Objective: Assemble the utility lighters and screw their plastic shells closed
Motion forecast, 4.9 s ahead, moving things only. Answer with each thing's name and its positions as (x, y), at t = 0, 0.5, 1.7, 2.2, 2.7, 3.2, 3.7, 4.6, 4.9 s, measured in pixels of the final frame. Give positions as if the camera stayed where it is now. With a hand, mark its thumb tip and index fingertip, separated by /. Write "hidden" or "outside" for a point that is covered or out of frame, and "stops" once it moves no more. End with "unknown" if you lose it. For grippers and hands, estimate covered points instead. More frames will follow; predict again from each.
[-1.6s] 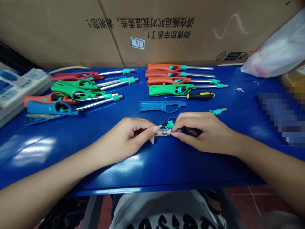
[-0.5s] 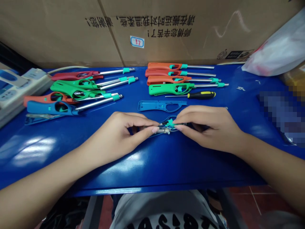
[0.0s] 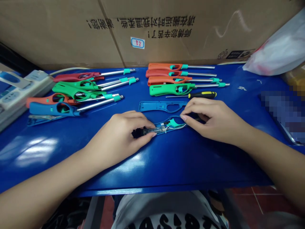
left hand: (155, 134)/(157, 130) (157, 134)/(161, 131) (157, 134)/(160, 132) (158, 135)/(163, 132) (157, 135)/(162, 132) (156, 134)/(159, 133) (159, 139)/(171, 134) stops
right hand: (184, 118)/(181, 119) (184, 127)/(180, 120) (183, 129)/(179, 125) (180, 131)/(177, 123) (182, 131)/(177, 126) (185, 130)/(179, 127) (185, 130)/(181, 129) (189, 134)/(181, 131) (186, 134)/(180, 130)

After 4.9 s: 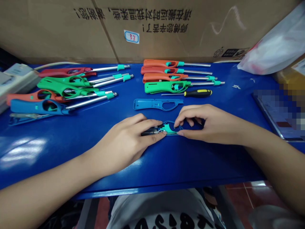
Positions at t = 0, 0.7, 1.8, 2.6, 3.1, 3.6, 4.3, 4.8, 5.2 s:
blue plastic shell half: (158, 104) (158, 104) (158, 104) (158, 104) (160, 105) (156, 105) (158, 122) (159, 127) (157, 128)
left hand: (153, 139)/(166, 135) (155, 139)/(166, 134) (157, 137)/(158, 132) (156, 131)/(159, 128) (145, 115)/(149, 112) (139, 111)/(143, 108) (146, 131)/(152, 120) (144, 138)/(151, 127) (143, 137)/(149, 127)
right hand: (181, 132)/(176, 129) (177, 130)/(175, 134) (179, 129)/(175, 133) (184, 129)/(185, 129) (186, 111)/(184, 113) (175, 109)/(174, 108) (175, 127)/(167, 114) (175, 133)/(166, 123) (174, 134)/(166, 124)

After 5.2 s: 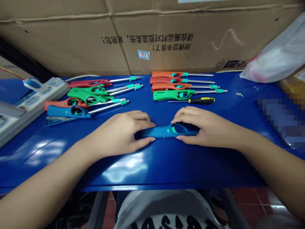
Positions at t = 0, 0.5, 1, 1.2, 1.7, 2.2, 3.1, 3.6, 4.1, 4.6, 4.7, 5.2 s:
blue utility lighter body with metal nozzle: (168, 134) (168, 133) (167, 130) (166, 126) (168, 117) (169, 119) (164, 119) (156, 116) (159, 117) (162, 122) stops
blue plastic shell half: (164, 131) (165, 132) (164, 128) (163, 125) (164, 117) (165, 119) (161, 119) (152, 117) (155, 119) (158, 123) stops
left hand: (153, 138)/(157, 130) (153, 139)/(158, 129) (161, 137)/(158, 132) (158, 133)/(155, 129) (158, 119)/(159, 115) (162, 120)/(165, 114) (157, 121)/(156, 116) (153, 121)/(150, 125) (155, 117)/(150, 129) (160, 120)/(155, 136) stops
right hand: (179, 137)/(173, 127) (179, 137)/(171, 127) (178, 130)/(172, 127) (178, 127)/(172, 122) (186, 116)/(182, 116) (180, 124)/(166, 112) (185, 122)/(183, 122) (193, 113)/(192, 106) (187, 119)/(185, 118) (184, 124)/(180, 121) stops

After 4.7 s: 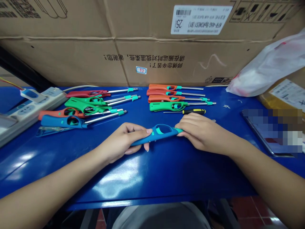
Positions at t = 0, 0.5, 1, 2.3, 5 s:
blue utility lighter body with metal nozzle: (158, 133) (158, 132) (162, 133) (167, 135) (173, 138)
blue plastic shell half: (154, 134) (154, 134) (158, 135) (163, 137) (169, 141)
left hand: (156, 131)/(150, 148) (156, 132)/(151, 146) (156, 133)/(157, 127) (157, 134)/(160, 128) (158, 146)/(161, 135)
right hand: (179, 134)/(175, 133) (177, 135)/(174, 132) (178, 131)/(178, 130) (193, 115)/(192, 113) (218, 103)/(220, 103)

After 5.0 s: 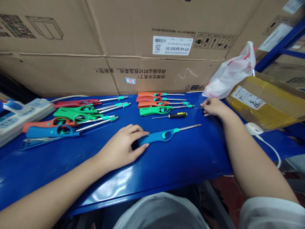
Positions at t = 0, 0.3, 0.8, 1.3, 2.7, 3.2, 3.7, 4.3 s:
blue utility lighter body with metal nozzle: (161, 136) (161, 136) (146, 142) (146, 142) (159, 136) stops
blue plastic shell half: (158, 139) (157, 139) (144, 144) hidden (156, 139) stops
black and yellow screwdriver: (178, 115) (178, 115) (178, 115) (178, 115) (178, 115) (176, 116) (169, 106) (176, 105)
small silver screw: hidden (201, 99) hidden hidden (150, 140) (146, 137) stops
left hand: (148, 144)/(151, 135) (149, 144)/(152, 135) (149, 132)/(151, 130) (152, 137)/(151, 138) (149, 142)/(152, 144) (144, 137)/(146, 140) (145, 133)/(146, 136) (147, 138)/(146, 140)
right hand: (196, 106)/(198, 105) (196, 100)/(198, 103) (150, 138)/(146, 139) (151, 139)/(152, 139) (153, 135)/(153, 135) (178, 118)/(175, 116) (167, 106)/(168, 105) (176, 104)/(174, 104)

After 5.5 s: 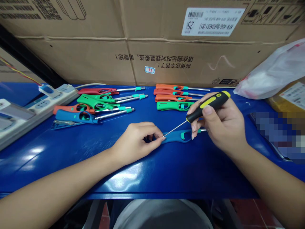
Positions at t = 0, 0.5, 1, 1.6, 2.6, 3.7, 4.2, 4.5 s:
black and yellow screwdriver: (208, 106) (207, 110) (220, 98) (184, 113) (182, 119) (180, 123) (178, 125) (182, 126)
small silver screw: (164, 135) (163, 135) (162, 133) (156, 145) hidden hidden hidden hidden
left hand: (163, 138)/(163, 142) (160, 138)/(160, 142) (163, 146)/(163, 136) (169, 150)/(168, 136) (169, 149)/(168, 137) (167, 146)/(168, 137) stops
right hand: (202, 107)/(202, 103) (195, 114)/(202, 106) (207, 96)/(212, 94) (173, 117)/(177, 112) (169, 122)/(173, 113) (169, 130)/(165, 102) (173, 131)/(166, 100) (169, 132)/(165, 104)

